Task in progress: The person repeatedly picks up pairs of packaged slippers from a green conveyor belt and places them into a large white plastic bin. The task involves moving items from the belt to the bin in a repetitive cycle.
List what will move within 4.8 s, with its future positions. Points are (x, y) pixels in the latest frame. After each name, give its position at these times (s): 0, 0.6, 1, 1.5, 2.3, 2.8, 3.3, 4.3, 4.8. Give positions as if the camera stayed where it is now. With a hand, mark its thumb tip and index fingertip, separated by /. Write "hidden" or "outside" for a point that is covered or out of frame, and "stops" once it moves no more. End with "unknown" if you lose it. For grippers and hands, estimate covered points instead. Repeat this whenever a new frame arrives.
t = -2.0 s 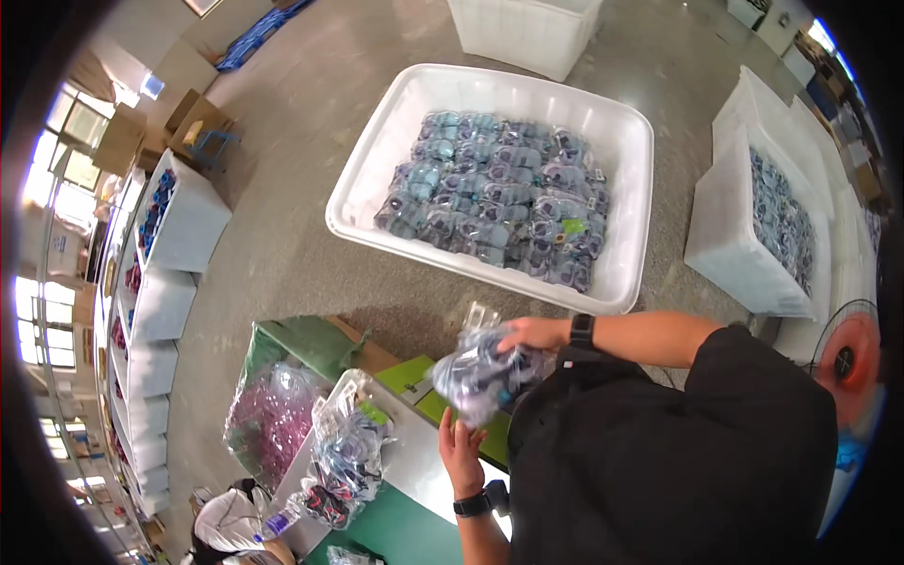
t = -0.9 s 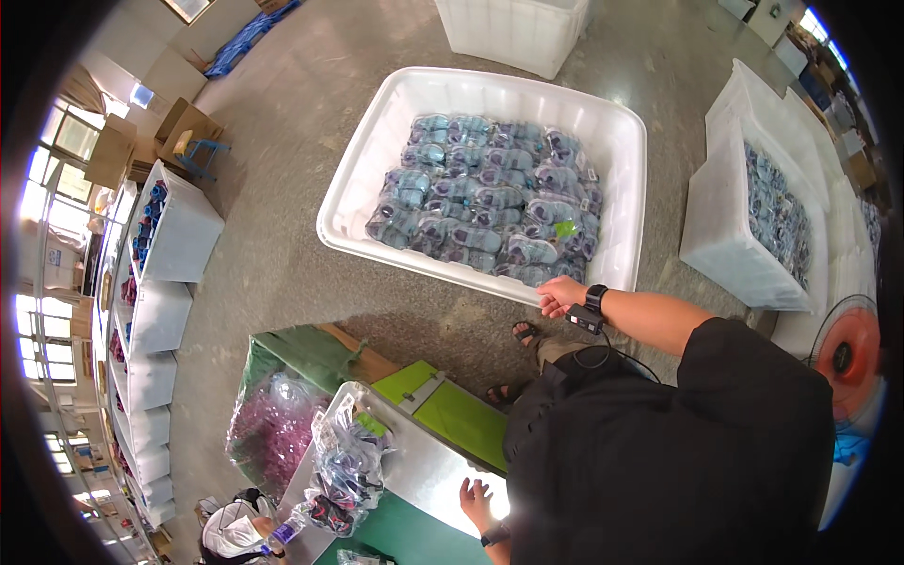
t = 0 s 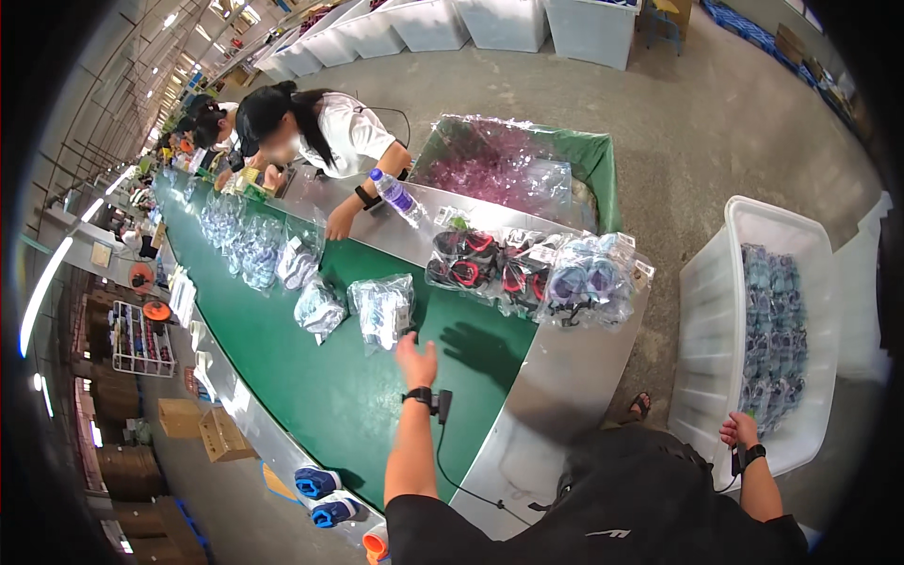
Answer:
bagged pair of blue-purple slippers: (381, 311) (403, 319) (451, 360) (545, 356) (809, 412) (801, 425) (794, 424) (786, 429) (786, 429)
left hand: (431, 344)/(413, 334) (434, 338)/(411, 332) (437, 383)/(452, 369) (500, 387)/(520, 369) (689, 419)/(688, 399) (661, 423)/(647, 410) (633, 425)/(615, 417) (604, 395)/(599, 382) (536, 408)/(529, 398)
right hand: (734, 414)/(732, 416) (720, 413)/(718, 413) (710, 410)/(708, 409) (681, 385)/(670, 372) (810, 416)/(807, 422) (800, 432)/(804, 443) (770, 427)/(785, 423) (732, 462)/(736, 461) (702, 438)/(709, 432)

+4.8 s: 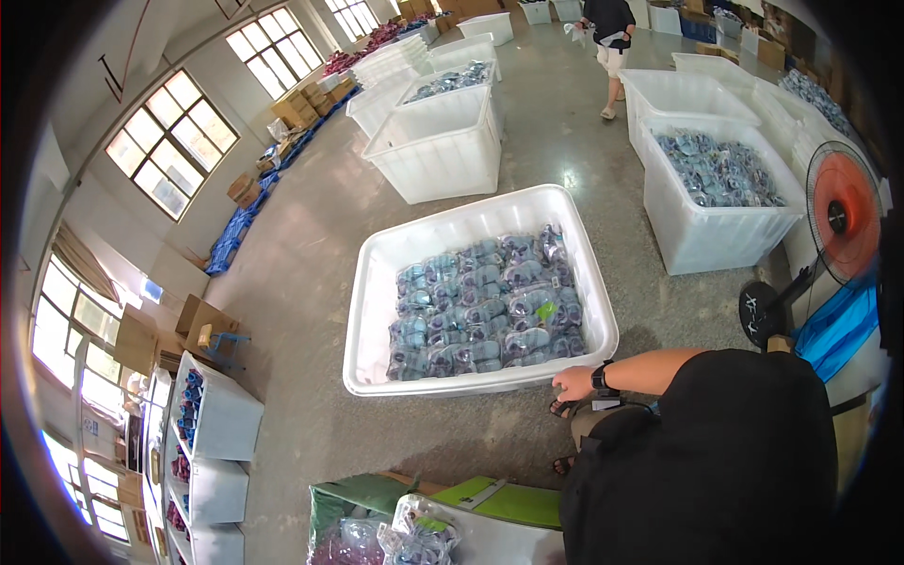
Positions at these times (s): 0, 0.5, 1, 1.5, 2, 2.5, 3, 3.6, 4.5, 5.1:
bagged pair of blue-purple slippers: outside outside outside outside outside outside outside (494, 519) (541, 323) (557, 295)
left hand: outside (544, 564)/(544, 564) outside outside outside outside outside (500, 551)/(482, 548) (537, 486)/(529, 488) (556, 506)/(550, 511)
right hand: (559, 401)/(555, 386) (575, 377)/(572, 374) (571, 363)/(569, 359) (554, 378)/(550, 375) (543, 412)/(536, 407) (540, 407)/(536, 402) (540, 422)/(536, 417) (502, 510)/(494, 495) (548, 321)/(548, 313) (558, 302)/(561, 291)

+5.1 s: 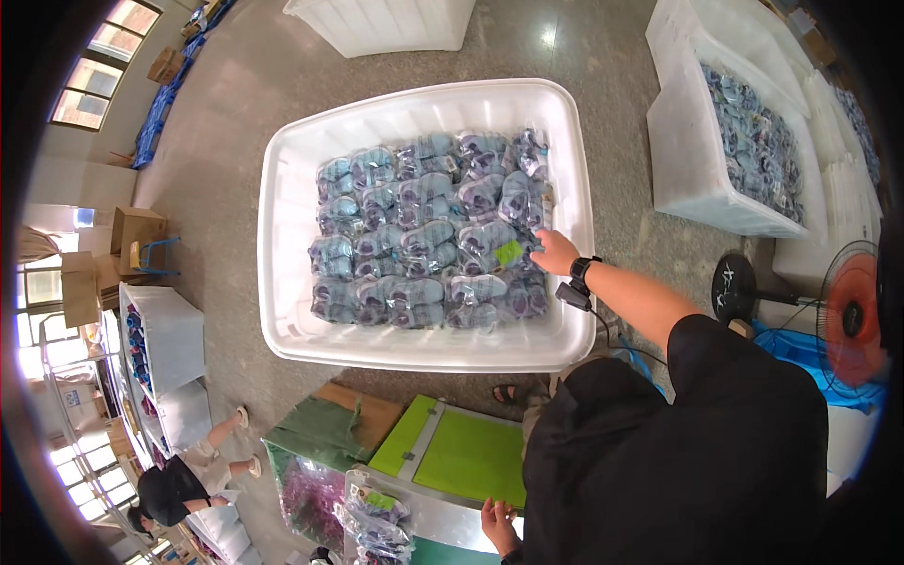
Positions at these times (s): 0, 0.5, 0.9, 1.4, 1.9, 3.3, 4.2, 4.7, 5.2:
bagged pair of blue-purple slippers: outside outside outside outside outside (506, 538) (491, 530) (455, 505) (468, 442)
left hand: (498, 503)/(491, 498) (514, 529)/(509, 524) (525, 540)/(520, 536) (523, 528)/(518, 521) (505, 527)/(501, 522) outside/(504, 557) (478, 564)/(485, 554) (442, 555)/(452, 545) (462, 488)/(462, 471)
right hand: (533, 254)/(538, 234) (521, 252)/(524, 232) (530, 238)/(527, 224) (526, 259)/(533, 252) (557, 330)/(566, 336) (524, 402)/(521, 390) (510, 410)/(508, 397) (475, 489)/(467, 467) (473, 463)/(459, 429)

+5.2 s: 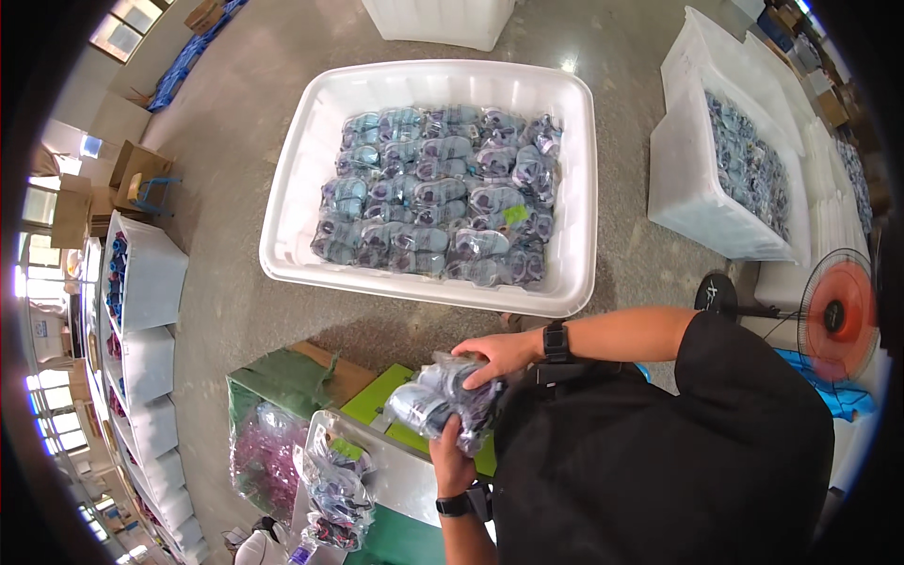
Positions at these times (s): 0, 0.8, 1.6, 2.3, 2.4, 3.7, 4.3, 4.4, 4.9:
bagged pair of blue-purple slippers: (449, 401) (510, 200) (513, 233) (510, 238) (510, 236) hidden hidden hidden hidden
bagged pair of slippers with green tag: outside outside outside outside outside outside outside (399, 551) (417, 551)
left hand: (453, 419)/(453, 404) (473, 431)/(459, 428) (501, 476)/(494, 475) (500, 466)/(495, 466) (499, 465)/(493, 466) (471, 503)/(465, 499) (426, 543)/(419, 551) (415, 548)/(407, 559) (434, 532)/(428, 545)
right hand: (470, 386)/(456, 356) (538, 223)/(512, 209) (528, 261)/(512, 250) (515, 262)/(506, 255) (516, 261)/(507, 254) (534, 287)/(534, 273) (543, 302)/(537, 292) (537, 306)/(531, 294) (563, 332)/(555, 316)

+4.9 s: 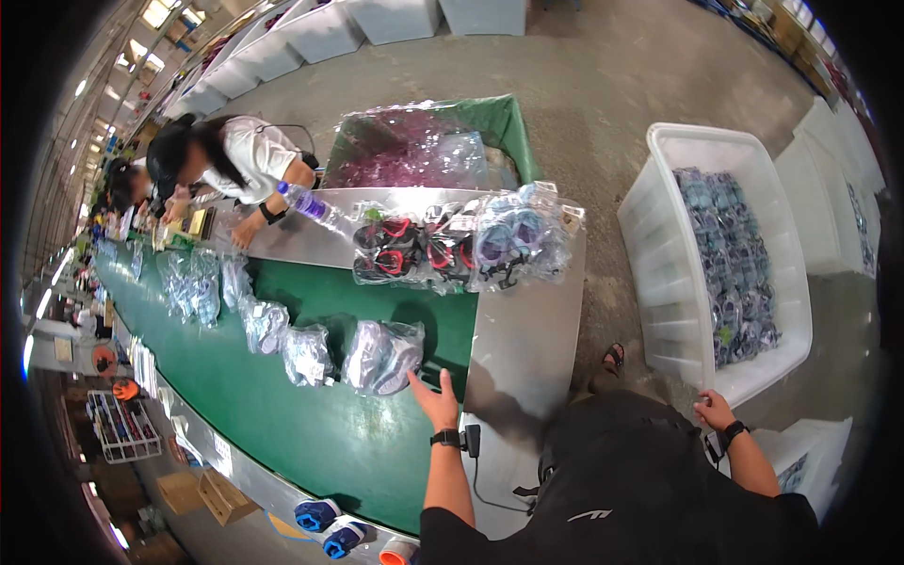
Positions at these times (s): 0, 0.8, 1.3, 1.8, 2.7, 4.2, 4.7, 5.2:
bagged pair of slippers with green tag: (383, 356) (406, 343) (416, 382) (428, 387) (645, 330) (716, 351) stops
bagged pair of blue-purple slippers: (307, 355) (307, 355) (307, 355) (307, 355) (307, 355) (307, 355) (307, 355) (384, 354)
left hand: (439, 372)/(405, 369) (396, 355)/(381, 353) (438, 405)/(422, 401) (408, 392)/(426, 392) (624, 329)/(616, 323) (513, 403)/(502, 399) (418, 373)/(402, 372) (366, 367)/(339, 372)
right hand: (697, 405)/(700, 395) (676, 407)/(680, 401) (674, 409)/(677, 405) (671, 392)/(674, 387) (684, 383)/(704, 332) (716, 378)/(718, 377) (704, 387)/(705, 385) (707, 370)/(708, 365)

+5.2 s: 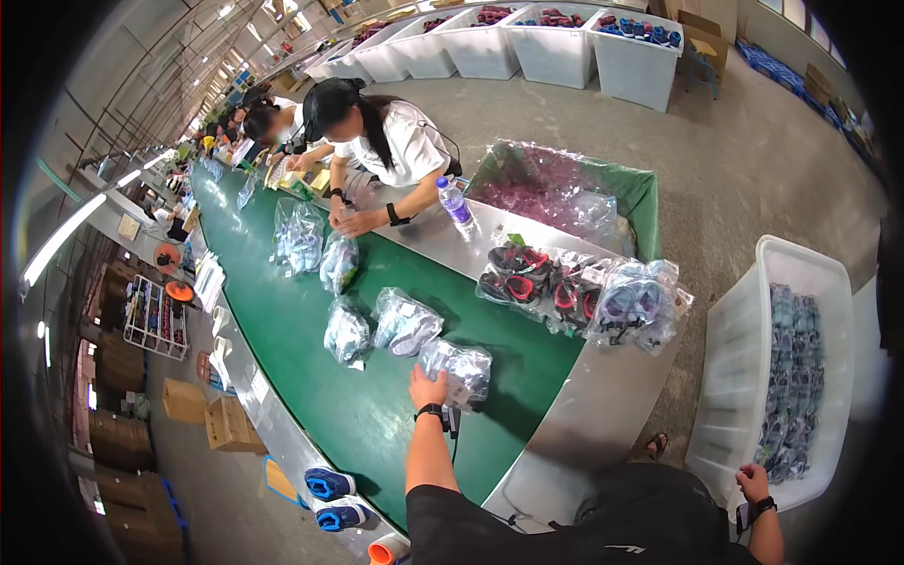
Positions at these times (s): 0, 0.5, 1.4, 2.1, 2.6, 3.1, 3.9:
bagged pair of blue-purple slippers: (455, 371) (511, 400) (640, 423) (776, 449) (786, 460) (780, 455) hidden
bagged pair of blue-purple slippers: (405, 322) (405, 322) (405, 322) (405, 322) (405, 322) (405, 322) (437, 347)
left hand: (440, 376)/(411, 372) (504, 427)/(480, 421) (601, 428)/(591, 414) (718, 446)/(711, 440) (625, 463)/(616, 457) (583, 456)/(574, 450) (459, 377)/(438, 364)
right hand: (738, 475)/(740, 471) (726, 476)/(728, 472) (719, 450)/(724, 430) (759, 469)/(771, 445) (766, 491)/(772, 482) (751, 483)/(754, 482) (731, 482)/(734, 478)

